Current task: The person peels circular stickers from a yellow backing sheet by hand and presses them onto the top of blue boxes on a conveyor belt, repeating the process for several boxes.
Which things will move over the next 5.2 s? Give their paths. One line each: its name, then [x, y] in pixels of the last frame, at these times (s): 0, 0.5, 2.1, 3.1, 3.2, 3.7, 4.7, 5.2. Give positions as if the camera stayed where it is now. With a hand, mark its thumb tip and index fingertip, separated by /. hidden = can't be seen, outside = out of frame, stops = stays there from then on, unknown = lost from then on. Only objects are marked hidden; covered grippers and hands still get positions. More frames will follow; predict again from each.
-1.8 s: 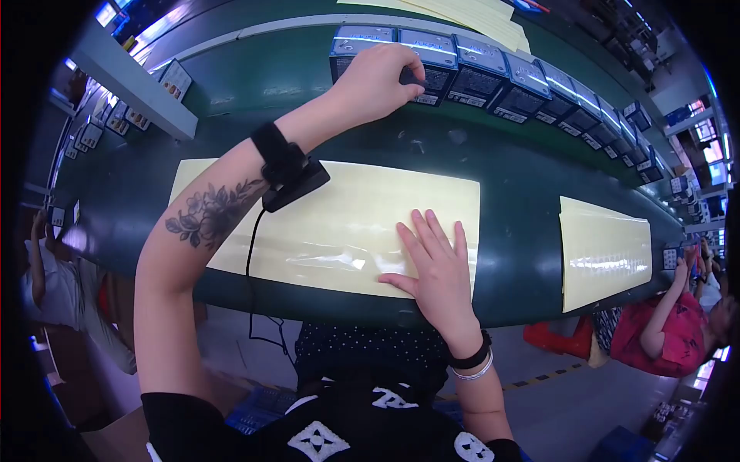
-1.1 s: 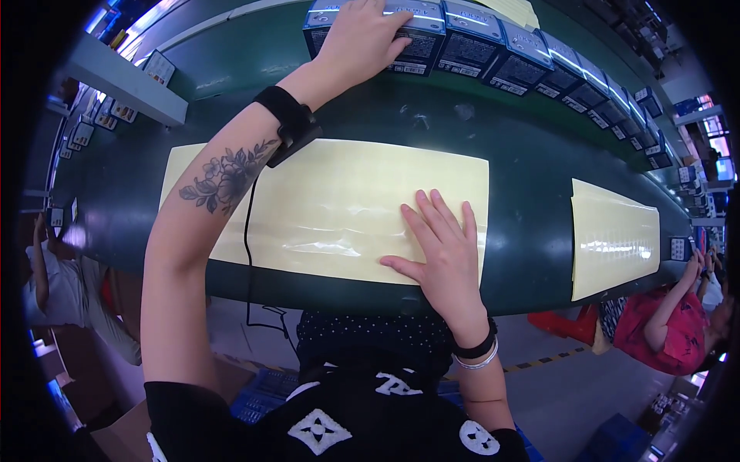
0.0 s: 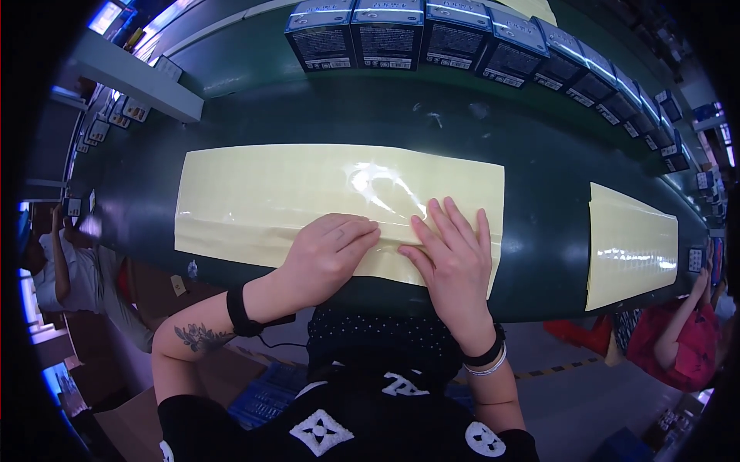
yellow sticker backing sheet: [345, 206] [355, 213] hidden [429, 236] [434, 237] [448, 241] [465, 241] [467, 246]
left hand: [360, 249]/[373, 232] [366, 257]/[379, 243] [437, 24]/[436, 13] [451, 257]/[461, 226] [457, 257]/[465, 227] [463, 258]/[471, 246] [471, 268]/[488, 250] [490, 151]/[485, 136]

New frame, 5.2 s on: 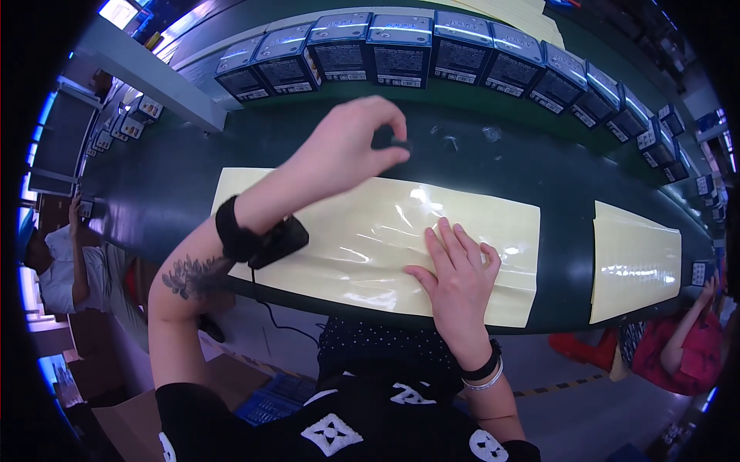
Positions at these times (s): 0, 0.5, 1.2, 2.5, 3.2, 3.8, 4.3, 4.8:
yellow sticker backing sheet: [375, 245] [389, 244] [408, 243] [425, 248] [445, 251] [458, 242] [468, 246] [476, 246]
left hand: [398, 152]/[390, 138] [394, 40]/[386, 34] [448, 94]/[452, 79] [437, 39]/[431, 31] [452, 34]/[456, 25] [495, 275]/[518, 235] [510, 278]/[529, 242] [518, 280]/[532, 265]
right hand: [409, 267]/[431, 231] [416, 267]/[439, 233] [464, 273]/[487, 235] [481, 276]/[502, 246] [523, 278]/[540, 241] [535, 276]/[551, 246] [521, 280]/[537, 242] [532, 277]/[544, 253]

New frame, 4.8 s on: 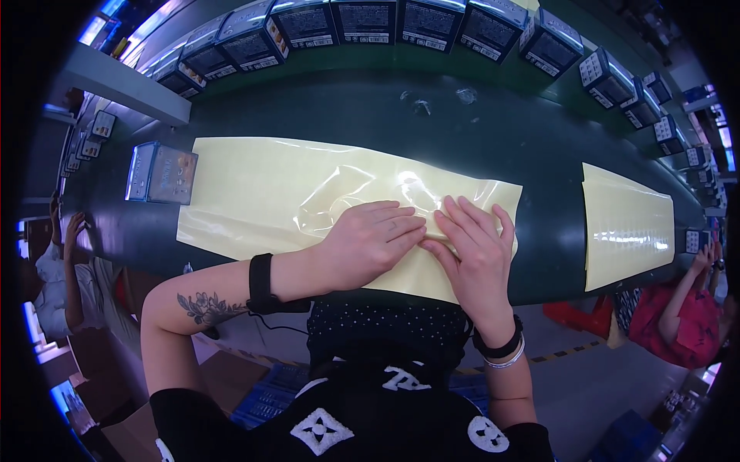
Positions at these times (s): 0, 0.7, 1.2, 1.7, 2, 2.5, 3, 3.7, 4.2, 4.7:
yellow sticker backing sheet: [350, 213] [359, 213] [370, 212] [393, 217] [437, 217] [451, 229] [450, 236] [472, 239] [485, 240] [502, 247]
left hand: [406, 247]/[420, 229] [381, 72]/[373, 60] outside outside [395, 24]/[391, 1] [416, 253]/[427, 218] [416, 243]/[422, 233] [395, 19]/[391, 10] [408, 3]/outside [470, 189]/[482, 163]
right hand: [427, 243]/[440, 215] [425, 256]/[452, 212] [435, 256]/[459, 212] [494, 267]/[512, 220] [561, 259]/[579, 221] [439, 250]/[452, 209] [441, 254]/[452, 227] [457, 262]/[471, 228] [471, 264]/[482, 233] [495, 265]/[506, 220]

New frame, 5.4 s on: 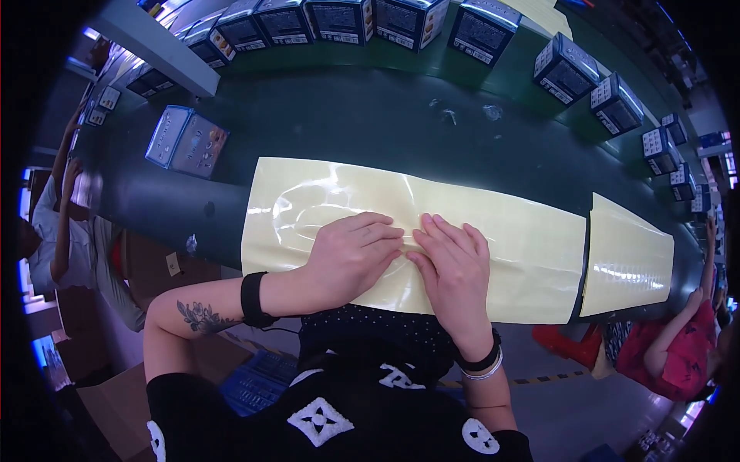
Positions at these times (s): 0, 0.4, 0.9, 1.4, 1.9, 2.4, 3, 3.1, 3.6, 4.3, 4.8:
yellow sticker backing sheet: [412, 243] [419, 247] [431, 246] [441, 248] [455, 255] [462, 250] [476, 251] [478, 251] [492, 250] [503, 252] [510, 252]
left hand: [390, 255]/[396, 243] [398, 256]/[401, 250] [410, 211]/[406, 201] [375, 12]/[376, 3] [390, 4]/outside [403, 20]/outside [461, 261]/[480, 248] [464, 266]/[484, 252] [511, 162]/[511, 148] [467, 9]/outside [439, 10]/[444, 1]
right hand: [411, 255]/[418, 232] [419, 262]/[426, 235] [417, 274]/[437, 234] [428, 278]/[447, 240] [453, 281]/[464, 249] [476, 277]/[491, 241] [486, 275]/[503, 247] [488, 274]/[504, 246] [496, 277]/[514, 244] [503, 280]/[519, 247] [513, 276]/[534, 237]

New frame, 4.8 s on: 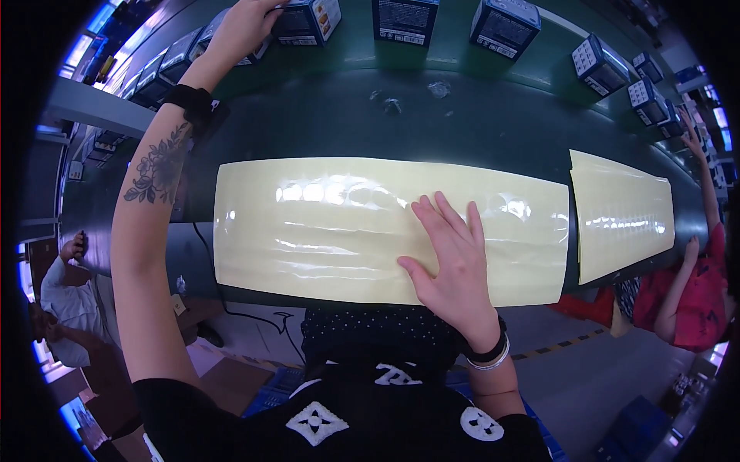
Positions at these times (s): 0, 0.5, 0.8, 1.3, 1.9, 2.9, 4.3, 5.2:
yellow sticker backing sheet: [388, 231] [395, 237] [404, 237] [410, 236] [424, 235] [430, 236] [447, 233] [455, 234]
left hand: [276, 13]/[280, 1] [396, 253]/[406, 239] [395, 263]/[411, 249] [389, 48]/[396, 28] [391, 7]/outside [477, 137]/[471, 130] [460, 264]/[478, 240] [440, 21]/[435, 13]
right hand: [406, 257]/[414, 207] [406, 259]/[418, 217] [412, 259]/[423, 215] [422, 260]/[436, 210] [453, 255]/[455, 213] [466, 261]/[477, 227] [478, 262]/[488, 226] [486, 262]/[499, 225]

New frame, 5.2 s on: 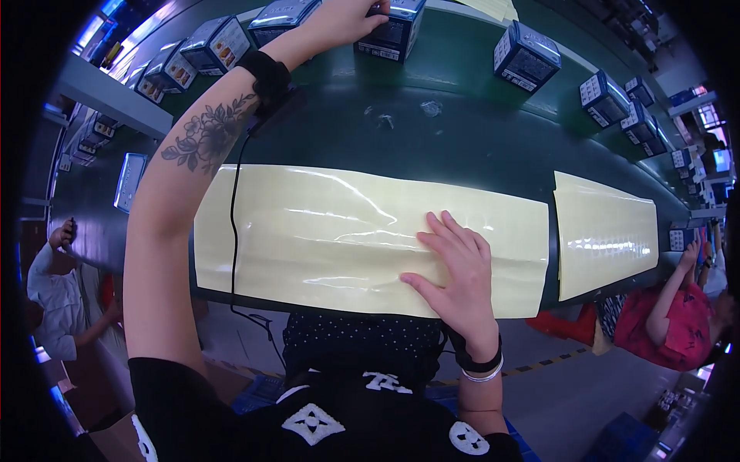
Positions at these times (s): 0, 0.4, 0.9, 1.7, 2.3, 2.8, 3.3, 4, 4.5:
yellow sticker backing sheet: [370, 244] [376, 243] [378, 242] [402, 244] [402, 247] [402, 255] [410, 253] stops
left hand: [378, 22]/[374, 15] [382, 22]/[389, 5] [424, 259]/[419, 252] [366, 271]/[379, 215] [346, 281]/[321, 220] [360, 268]/[368, 251] [369, 273]/[376, 261] [382, 273]/[394, 244] [367, 278]/[375, 257]
right hand: [407, 277]/[422, 236] [415, 274]/[432, 235] [421, 273]/[482, 202] [454, 264]/[494, 203] [382, 272]/[388, 229] [371, 277]/[381, 250] [383, 276]/[391, 245] unknown

